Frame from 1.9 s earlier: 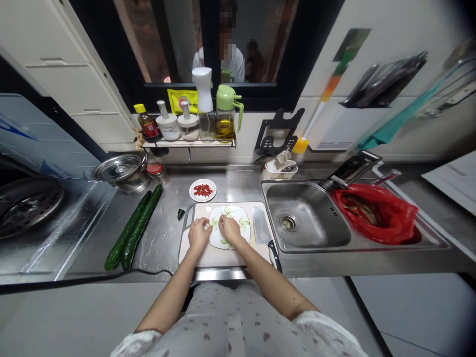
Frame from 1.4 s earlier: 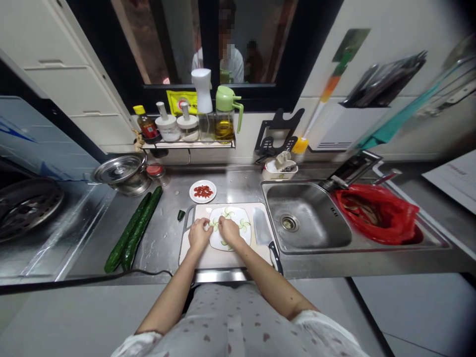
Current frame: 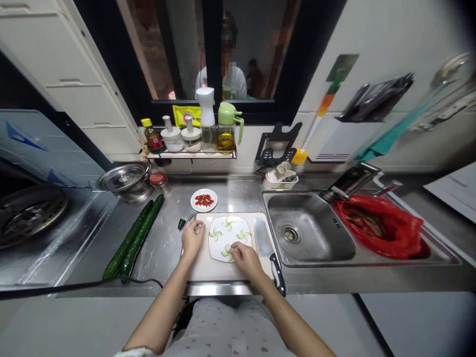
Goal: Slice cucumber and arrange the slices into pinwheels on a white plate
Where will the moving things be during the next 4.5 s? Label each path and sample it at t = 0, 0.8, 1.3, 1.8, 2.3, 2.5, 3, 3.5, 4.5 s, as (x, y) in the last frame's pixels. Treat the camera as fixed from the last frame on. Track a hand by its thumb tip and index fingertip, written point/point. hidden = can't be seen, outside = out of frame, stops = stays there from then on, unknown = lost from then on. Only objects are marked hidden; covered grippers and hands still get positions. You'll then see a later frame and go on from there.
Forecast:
red goji berry: hidden hidden hidden (216, 209) (227, 220) (227, 223) (226, 226) (232, 219) (228, 222)
left hand: (203, 225)/(203, 223) (206, 206)/(206, 207) (205, 205)/(206, 207) (216, 209)/(217, 209) (227, 224)/(226, 224) (227, 226)/(226, 226) (226, 228)/(226, 229) (222, 215)/(220, 214) (227, 221)/(224, 221)
right hand: (232, 248)/(230, 250) (247, 251)/(245, 252) (250, 250)/(247, 252) (244, 240)/(241, 242) (233, 221)/(229, 220) (232, 225)/(227, 225) (231, 227)/(227, 227) (234, 218)/(233, 220) (231, 221)/(230, 223)

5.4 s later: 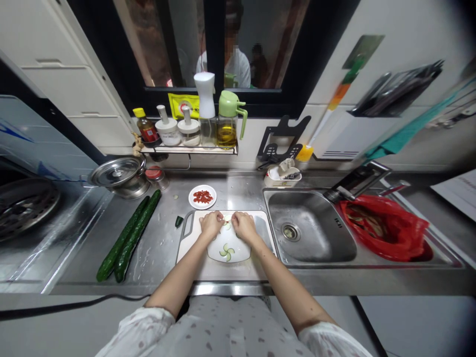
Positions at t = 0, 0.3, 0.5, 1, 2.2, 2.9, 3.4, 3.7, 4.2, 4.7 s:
red goji berry: hidden hidden hidden hidden (214, 208) (226, 217) (223, 210) (224, 211) (233, 215) (239, 220)
left hand: (223, 221)/(222, 219) (218, 219)/(216, 218) (206, 212)/(205, 211) (196, 203)/(197, 203) (214, 208)/(214, 207) (226, 219)/(224, 219) (209, 204)/(208, 204) (205, 199)/(205, 198) (231, 216)/(231, 216) (235, 220)/(234, 222)
right hand: (234, 219)/(233, 219) (236, 231)/(234, 233) (240, 240)/(238, 243) (244, 243)/(242, 245) (242, 238)/(239, 240) (230, 217)/(227, 219) (225, 209)/(223, 211) (226, 210)/(224, 211) (235, 216)/(232, 218) (241, 221)/(238, 222)

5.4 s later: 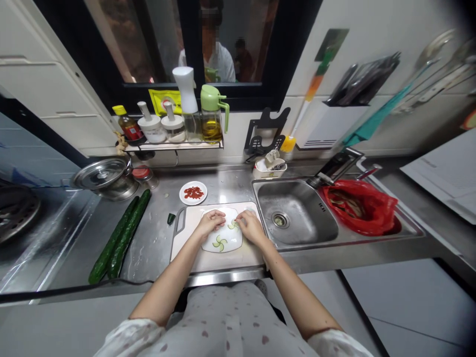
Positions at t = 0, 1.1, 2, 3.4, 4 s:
red goji berry: (224, 216) hidden hidden hidden (215, 227)
left hand: (227, 219)/(224, 216) (232, 225)/(232, 222) (233, 225)/(232, 223) (225, 229)/(220, 229) (215, 224)/(215, 223)
right hand: (238, 219)/(236, 221) (236, 224)/(236, 226) (237, 223)/(237, 224) (229, 226)/(228, 227) (216, 229)/(214, 228)

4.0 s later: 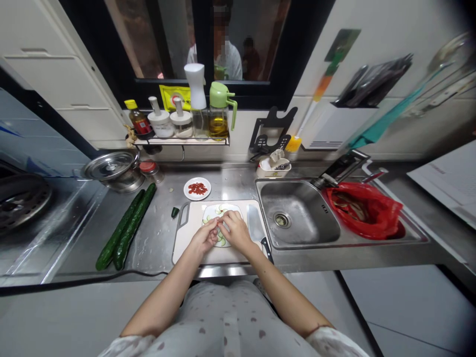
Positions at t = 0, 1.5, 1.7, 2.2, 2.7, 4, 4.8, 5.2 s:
red goji berry: (218, 222) (221, 223) (222, 226) (223, 231) (223, 230) (222, 237) stops
left hand: (219, 219)/(218, 218) (222, 224)/(221, 224) (222, 227)/(221, 227) (223, 231)/(222, 231) (216, 232)/(215, 230) (218, 235)/(218, 236) (218, 235)/(218, 235) (211, 227)/(211, 228)
right hand: (220, 224)/(218, 223) (229, 220)/(229, 222) (228, 223)/(228, 224) (224, 228)/(224, 229) (224, 229)/(224, 232) (225, 234)/(225, 235) (226, 233)/(225, 234) (234, 233)/(233, 235)

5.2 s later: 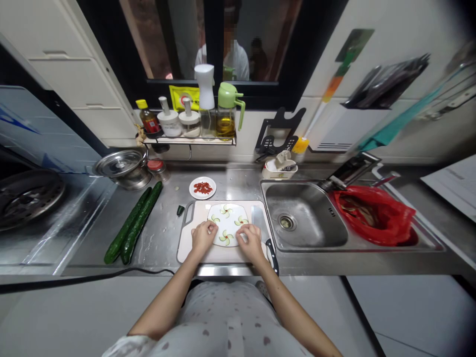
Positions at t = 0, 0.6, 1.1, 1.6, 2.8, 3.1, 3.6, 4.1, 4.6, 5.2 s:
red goji berry: hidden hidden hidden hidden (207, 195) (212, 199) (214, 204) (215, 208) (214, 214) (213, 219)
left hand: (216, 227)/(215, 228) (200, 202)/(200, 202) (202, 193)/(204, 190) (203, 192)/(206, 192) (208, 195)/(208, 196) (211, 200)/(212, 201) (212, 205)/(213, 206) (213, 208)/(213, 209) (206, 212)/(207, 211) (208, 216)/(208, 216)
right hand: (238, 233)/(237, 235) (246, 232)/(245, 234) (250, 232)/(248, 235) (253, 233)/(251, 236) (238, 218)/(236, 220) (225, 202)/(223, 204) (218, 205)/(217, 208) (218, 207)/(217, 210) (217, 213)/(216, 215) (218, 218)/(216, 221)

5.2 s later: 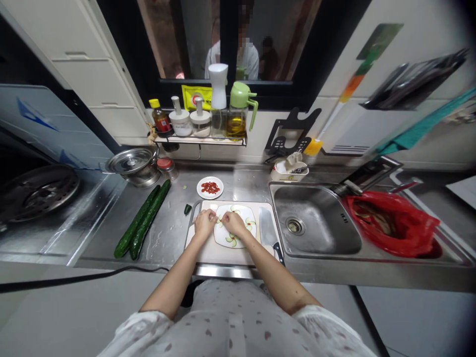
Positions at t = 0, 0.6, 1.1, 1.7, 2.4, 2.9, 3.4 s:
left hand: (215, 217)/(215, 216) (217, 218)/(217, 217) (216, 216)/(214, 215) (217, 218)/(216, 217) (207, 223)/(207, 220) (217, 235)/(215, 230) (217, 235)/(214, 228)
right hand: (225, 219)/(223, 222) (223, 218)/(223, 221) (225, 217)/(225, 217) (224, 218)/(223, 219) (259, 221)/(259, 222) (253, 239)/(253, 233) (255, 237)/(255, 232)

